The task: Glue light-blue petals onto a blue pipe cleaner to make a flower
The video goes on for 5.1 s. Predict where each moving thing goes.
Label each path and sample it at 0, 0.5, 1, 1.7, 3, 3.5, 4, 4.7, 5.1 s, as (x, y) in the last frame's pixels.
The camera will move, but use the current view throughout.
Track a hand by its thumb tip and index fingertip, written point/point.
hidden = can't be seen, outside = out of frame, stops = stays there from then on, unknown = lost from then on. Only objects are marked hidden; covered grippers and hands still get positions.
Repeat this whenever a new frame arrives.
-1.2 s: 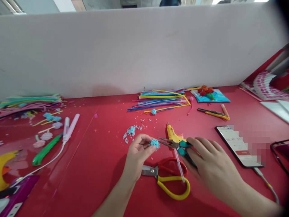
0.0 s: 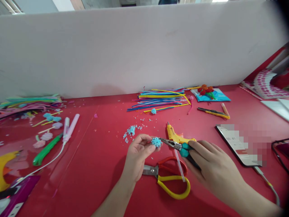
right hand: (187, 157)/(189, 160) (188, 155)/(189, 156) (188, 159)/(189, 160) (187, 157)/(187, 156) (186, 158)/(189, 162) (185, 158)/(187, 160) (186, 155)/(186, 155) (187, 155)/(188, 154) (185, 160)/(188, 165)

